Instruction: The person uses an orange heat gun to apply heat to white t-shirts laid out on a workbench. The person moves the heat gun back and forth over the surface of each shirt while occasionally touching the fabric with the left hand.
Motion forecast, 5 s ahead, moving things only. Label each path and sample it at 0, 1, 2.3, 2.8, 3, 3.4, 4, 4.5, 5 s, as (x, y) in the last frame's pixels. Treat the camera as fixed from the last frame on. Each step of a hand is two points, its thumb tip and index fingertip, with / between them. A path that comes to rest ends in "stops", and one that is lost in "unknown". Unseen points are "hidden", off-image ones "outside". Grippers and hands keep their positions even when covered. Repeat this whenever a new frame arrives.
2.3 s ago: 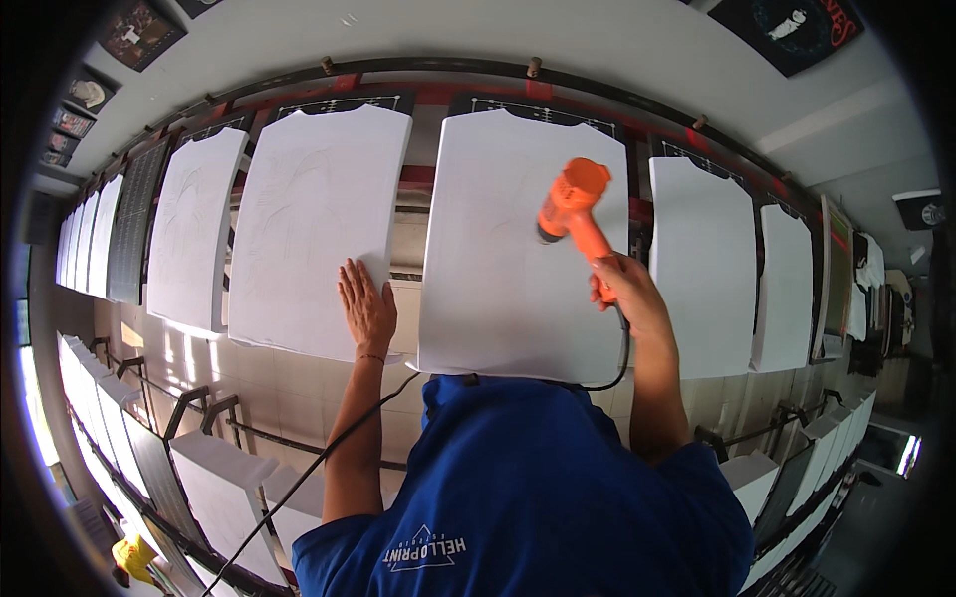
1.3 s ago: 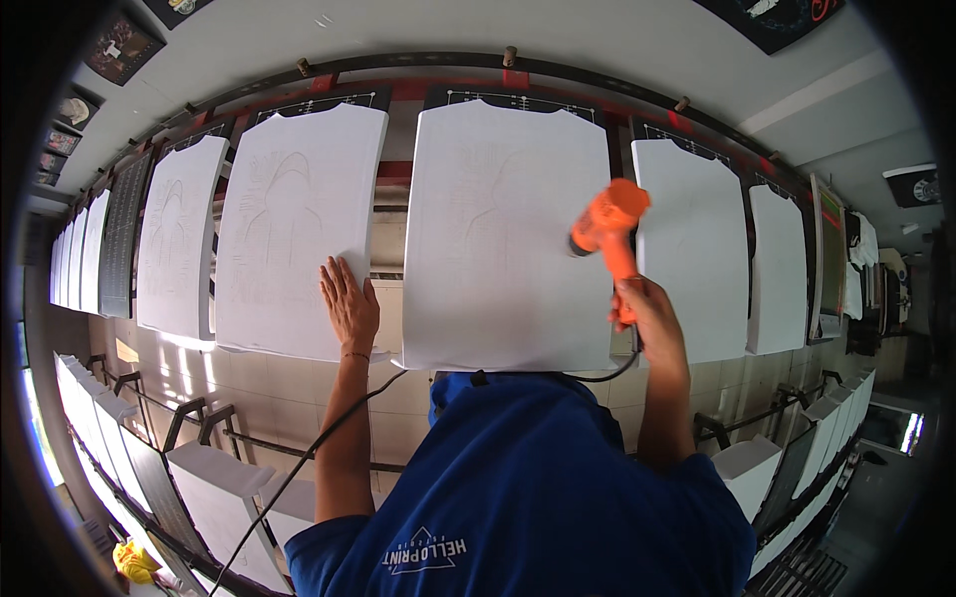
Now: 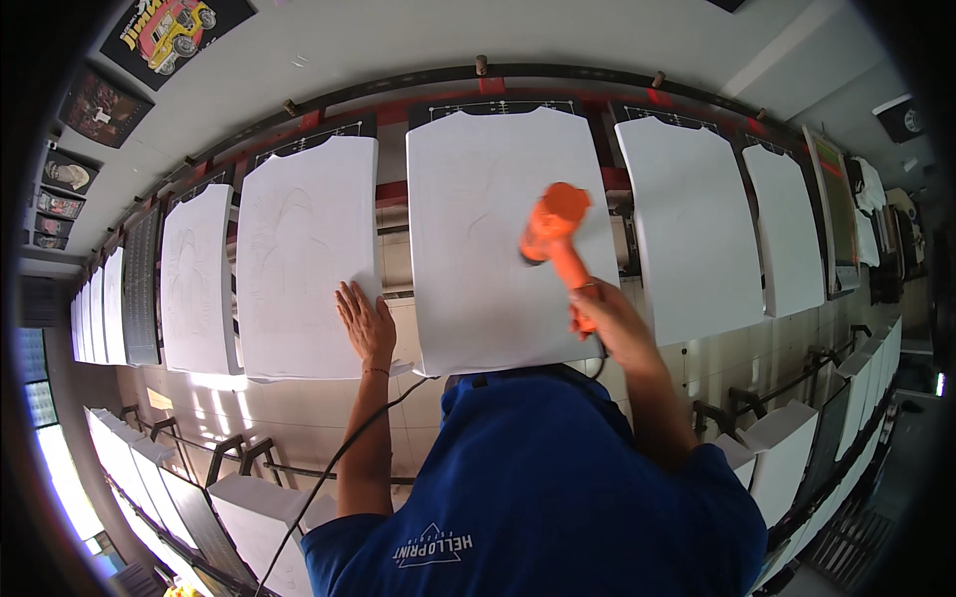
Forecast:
orange heat gun with black cord: (556, 234) (516, 254) (513, 250) (535, 253) (539, 285) (560, 284) (602, 258) (626, 257) (623, 228)
right hand: (574, 292)/(570, 299) (534, 310)/(534, 320) (531, 315)/(533, 322) (557, 313)/(558, 322) (575, 337)/(576, 345) (598, 332)/(599, 339) (630, 313)/(628, 322) (645, 314)/(640, 322) (641, 277)/(634, 288)

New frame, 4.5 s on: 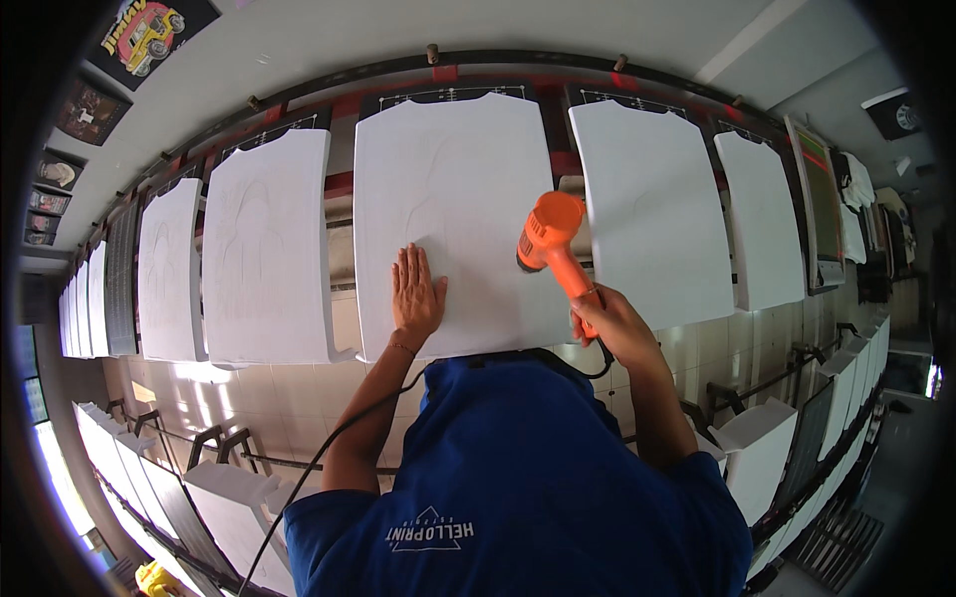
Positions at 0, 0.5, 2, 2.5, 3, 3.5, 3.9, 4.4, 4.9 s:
orange heat gun with black cord: (554, 240) (549, 210) (714, 129) (679, 116) (670, 121) (658, 127) (641, 109) (655, 144) (680, 146)
left hand: (442, 280)/(419, 249) (440, 229)/(424, 200) (652, 324)/(634, 331) (669, 322)/(656, 315) (706, 270)/(701, 255) (844, 289)/(858, 261) (841, 284)/(843, 265) (756, 321)/(745, 304) (863, 482)/(860, 459)
right hand: (574, 301)/(571, 310) (567, 261)/(563, 273) (725, 166)/(715, 170) (691, 141)/(682, 148) (687, 149)/(678, 156) (682, 152)/(669, 159) (661, 131)/(649, 138) (681, 176)/(666, 181) (703, 178)/(692, 183)

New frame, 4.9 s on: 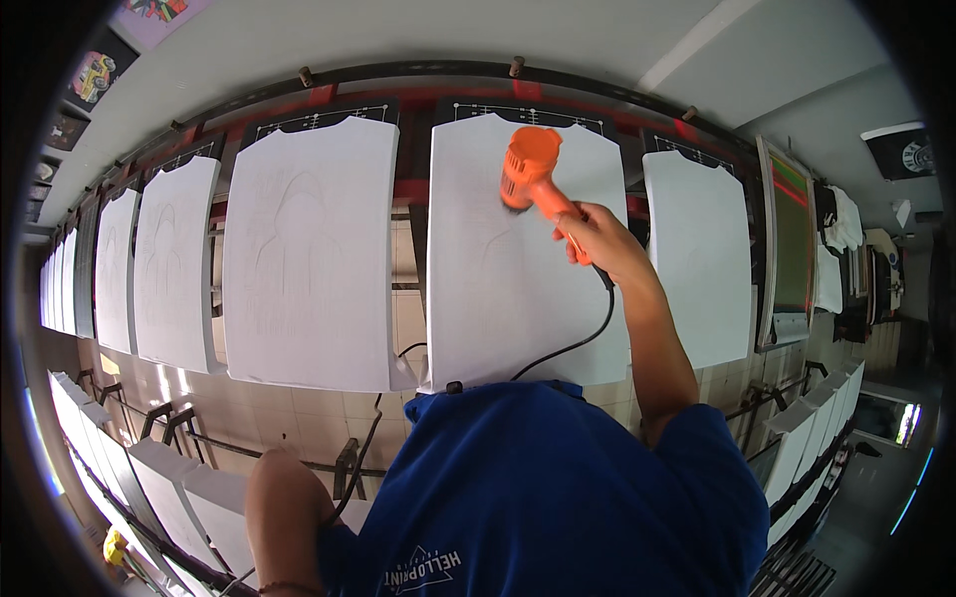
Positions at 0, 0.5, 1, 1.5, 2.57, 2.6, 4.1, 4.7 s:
orange heat gun with black cord: (533, 175) (564, 139) (581, 162) (605, 150) (624, 156) (635, 159) (633, 225) (633, 241)
left hand: outside (269, 329)/(292, 349) (243, 530)/(239, 519) (258, 591)/(245, 584) outside outside (278, 368)/(287, 381) (281, 366)/(288, 382)
right hand: (557, 219)/(552, 224) (574, 173)/(571, 184) (595, 203)/(589, 208) (614, 185)/(604, 194) (639, 188)/(625, 189) (644, 190)/(630, 191) (643, 262)/(630, 259) (643, 287)/(629, 276)

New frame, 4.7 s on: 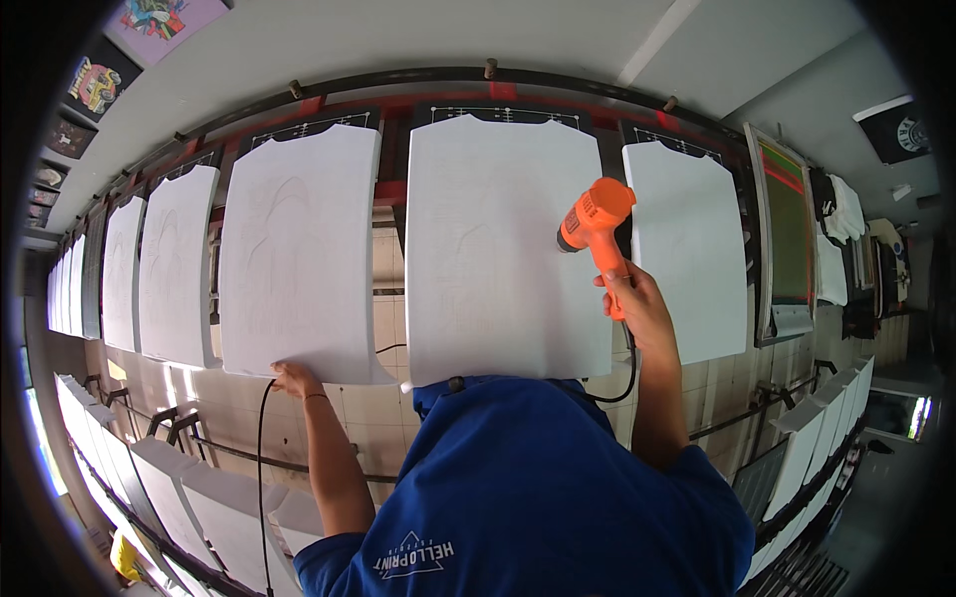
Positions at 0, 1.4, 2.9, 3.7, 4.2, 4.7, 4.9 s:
orange heat gun with black cord: (599, 225) (468, 208) (534, 236) (595, 261) (461, 260) (621, 270) (608, 268)
left hand: (272, 361)/(279, 378) (275, 362)/(281, 377) (275, 361)/(287, 374) (279, 357)/(291, 364) (281, 355)/(290, 364) (293, 362)/(295, 369) (299, 366)/(306, 374)
right hand: (610, 270)/(599, 262) (501, 244)/(495, 239) (552, 284)/(545, 280) (599, 303)/(593, 298) (480, 309)/(477, 302) (629, 313)/(619, 308) (617, 309)/(605, 305)

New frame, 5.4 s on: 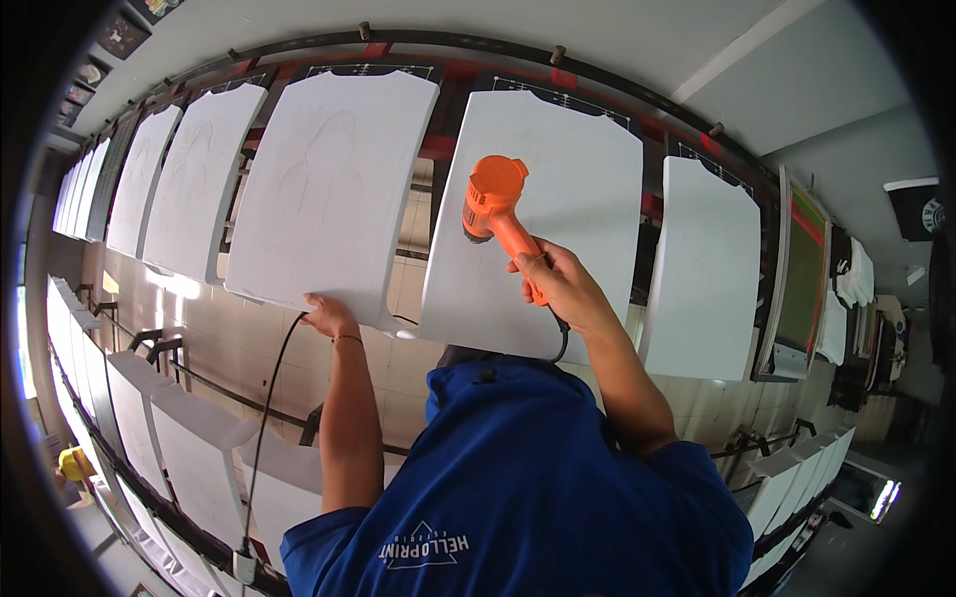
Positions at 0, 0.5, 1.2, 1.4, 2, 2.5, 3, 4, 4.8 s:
orange heat gun with black cord: (496, 207) (475, 262) (513, 244) (534, 231) (549, 253) (571, 246) (601, 244) (632, 294) (629, 233)
right hand: (521, 254)/(510, 248) (516, 304)/(505, 296) (546, 293)/(535, 280) (557, 289)/(547, 276) (583, 302)/(570, 291) (598, 299)/(585, 291) (618, 298)/(605, 289) (655, 337)/(640, 325) (616, 282)/(612, 273)

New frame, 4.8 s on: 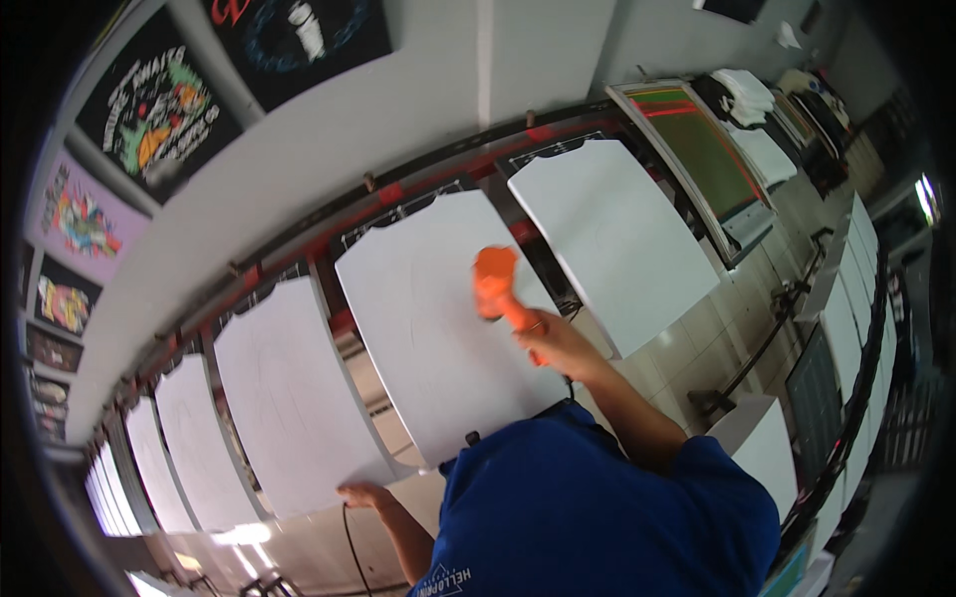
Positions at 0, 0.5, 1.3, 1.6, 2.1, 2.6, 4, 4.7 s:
orange heat gun with black cord: (499, 291) (482, 322) (661, 171) (605, 133) (590, 142) (599, 159) (591, 171) (604, 182)
left hand: (339, 482)/(340, 484) (333, 477)/(339, 489) (489, 496)/(494, 486) (520, 509)/(520, 500) (516, 497)/(522, 490) stops
right hand: (515, 337)/(515, 327) (518, 367)/(521, 347) (689, 195)/(682, 208) (624, 146)/(623, 160) (613, 155)/(615, 168) (630, 174)/(632, 184) (623, 181)/(624, 191) (639, 193)/(640, 202)

